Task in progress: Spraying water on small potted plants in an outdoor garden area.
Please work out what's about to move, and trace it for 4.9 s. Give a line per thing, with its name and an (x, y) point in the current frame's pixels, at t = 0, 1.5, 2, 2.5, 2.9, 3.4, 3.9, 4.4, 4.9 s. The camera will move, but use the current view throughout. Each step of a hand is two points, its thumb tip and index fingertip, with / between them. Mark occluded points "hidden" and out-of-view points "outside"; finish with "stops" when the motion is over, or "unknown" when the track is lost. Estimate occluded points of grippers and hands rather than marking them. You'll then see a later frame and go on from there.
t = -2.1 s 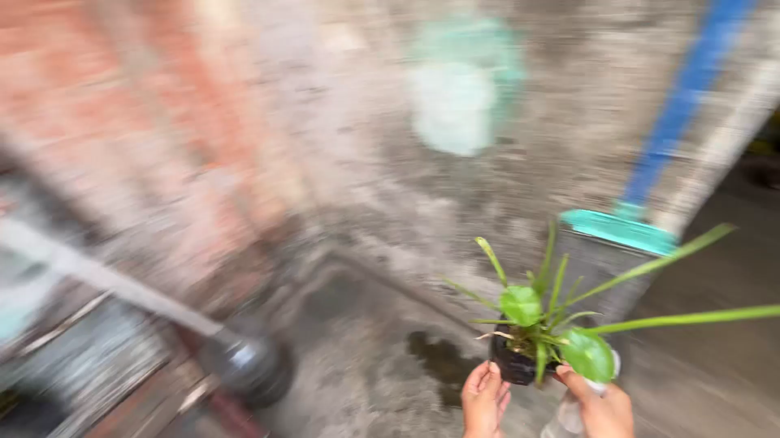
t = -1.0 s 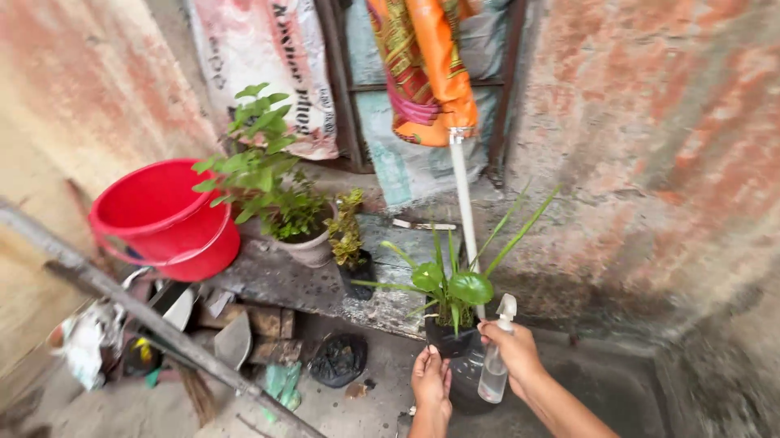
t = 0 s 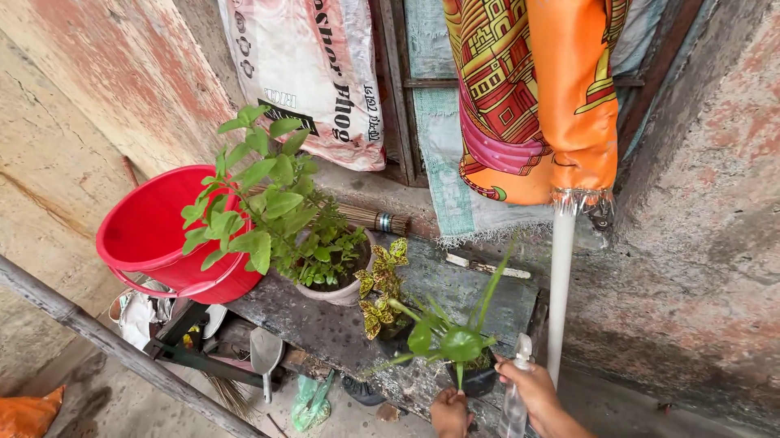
clear plastic spray bottle: (517, 395) outside outside outside outside outside outside outside outside
left hand: (463, 390)/(458, 386) outside (432, 395)/(432, 388) (449, 385)/(447, 378) (443, 389)/(439, 379) (434, 400)/(431, 392) (428, 404)/(425, 395) (434, 392)/(431, 383) (419, 383)/(417, 371)
right hand: (500, 367)/(496, 363) outside (515, 418)/(507, 406) (507, 415)/(504, 403) (506, 417)/(506, 407) (513, 419)/(511, 403) (513, 417)/(511, 401) (506, 426)/(506, 409) (499, 428)/(502, 414)

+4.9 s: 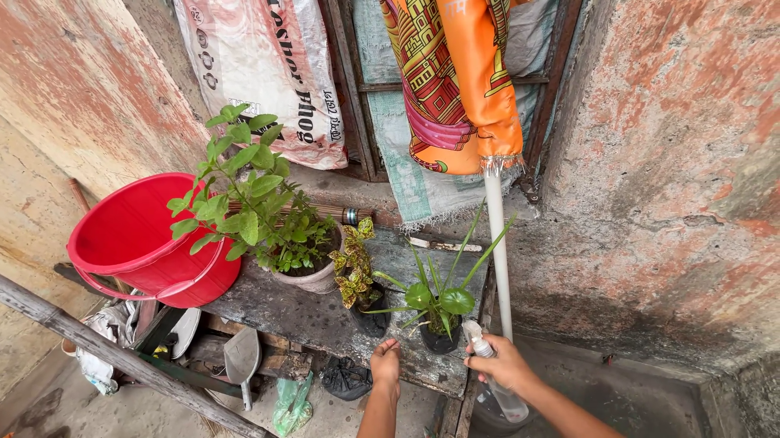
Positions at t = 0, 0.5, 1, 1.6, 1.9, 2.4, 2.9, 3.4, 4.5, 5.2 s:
clear plastic spray bottle: (498, 378) (496, 373) (498, 366) (501, 360) (504, 360) (511, 373) (507, 383) (489, 393) (492, 384) (499, 377)
left hand: (398, 348)/(395, 340) (397, 338)/(394, 332) (394, 333)/(381, 324) (391, 332)/(380, 324) (393, 333)/(382, 325) (396, 346)/(383, 338) (398, 348)/(385, 340) (392, 335)/(384, 324) (395, 326)/(388, 316) (386, 328)/(380, 318)
right hand: (465, 362)/(468, 353) (466, 353)/(467, 344) (469, 345)/(470, 335) (472, 342)/(473, 331) (474, 339)/(478, 329) (476, 349)/(482, 339) (477, 358)/(481, 342) (469, 361)/(472, 346) (467, 357)/(467, 350) (472, 354)/(471, 351)

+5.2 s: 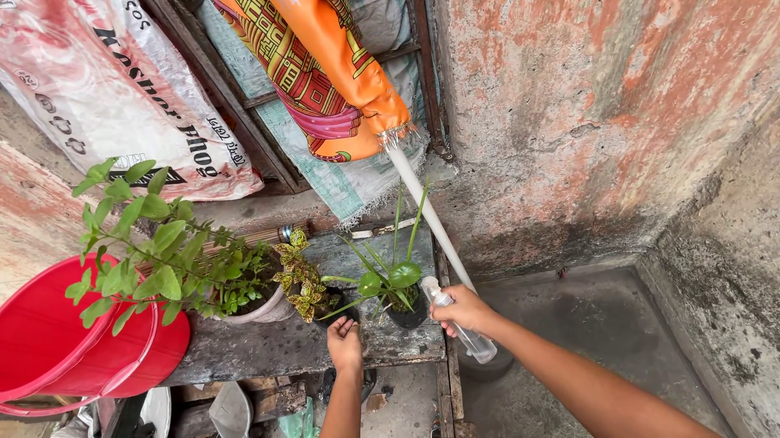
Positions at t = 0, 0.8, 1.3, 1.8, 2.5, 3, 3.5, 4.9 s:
clear plastic spray bottle: (462, 324) (467, 328) (459, 330) (463, 310) (451, 272) (446, 259) (454, 258) (439, 234)
left hand: (354, 324)/(345, 317) (353, 327)/(343, 320) (352, 324)/(344, 318) (347, 324)/(338, 318) (341, 324)/(333, 319) (341, 325)/(334, 319) (341, 326)/(334, 320) (348, 332)/(327, 335)
right hand: (432, 313)/(432, 312) (437, 308)/(431, 297) (423, 308)/(423, 301) (424, 291)/(425, 287) (413, 281)/(420, 278) (408, 266)/(417, 263) (419, 268)/(426, 264) (412, 254)/(421, 251)

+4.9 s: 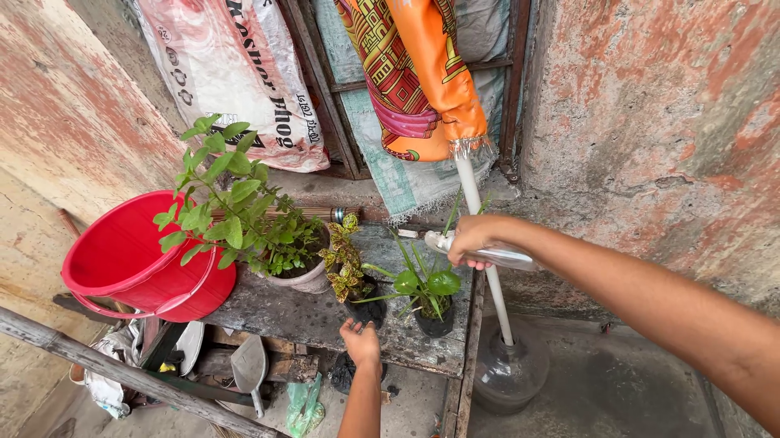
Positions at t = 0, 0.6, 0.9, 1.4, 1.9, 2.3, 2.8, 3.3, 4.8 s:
clear plastic spray bottle: (485, 252) (482, 268) (491, 348) (404, 378) (391, 365) (392, 362) (393, 360) (392, 358) (402, 366)
left hand: (372, 322)/(352, 319) (378, 323)/(359, 319) (376, 321)/(360, 316) (371, 322)/(367, 312) (382, 322)/(383, 314) stops
right hand: (453, 265)/(463, 264) (446, 267)/(454, 264) (458, 324)/(476, 299) (386, 347)/(407, 337) (382, 330)/(402, 329) (385, 331)/(401, 338) (386, 330)/(401, 340) (382, 329)/(397, 337) (391, 333)/(405, 341)

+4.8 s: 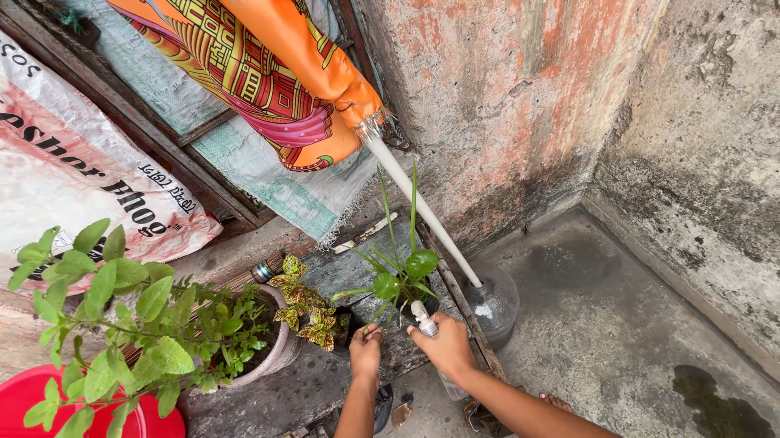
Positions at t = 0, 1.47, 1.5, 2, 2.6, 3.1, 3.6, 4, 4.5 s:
clear plastic spray bottle: (439, 353) (504, 325) (506, 320) (489, 279) (485, 273) (480, 268) (480, 265) stops
right hand: (411, 331)/(425, 330) (468, 307)/(463, 307) (472, 301)/(466, 302) (448, 269)/(458, 281) (441, 268)/(453, 277) (439, 259)/(451, 273) (438, 256)/(449, 271) (436, 256)/(448, 270) (433, 250)/(447, 269)

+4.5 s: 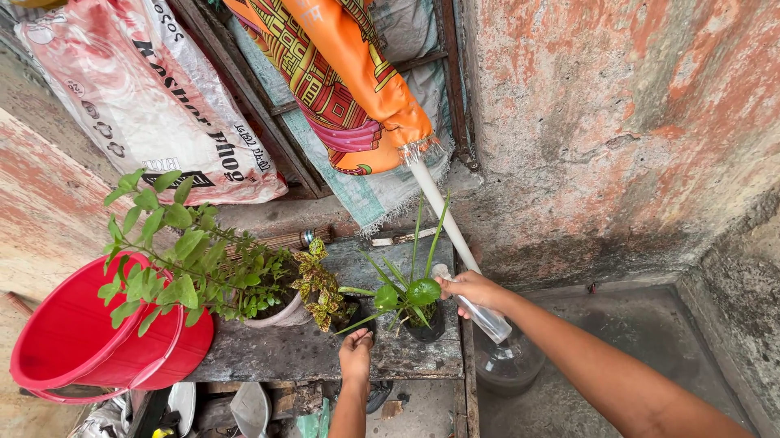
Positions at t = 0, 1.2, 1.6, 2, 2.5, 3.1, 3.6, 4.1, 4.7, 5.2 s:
clear plastic spray bottle: (475, 308) (480, 325) (481, 324) (481, 329) (438, 385) (401, 372) (399, 372) (394, 393) (390, 391) (401, 383)
right hand: (436, 279)/(447, 301) (439, 300)/(451, 318) (438, 300)/(451, 318) (443, 305)/(452, 315) (407, 372)/(420, 357) (374, 364)/(398, 343) (372, 356)/(401, 343) (362, 374)/(390, 349) (355, 371)/(380, 350) (368, 362)/(390, 339)

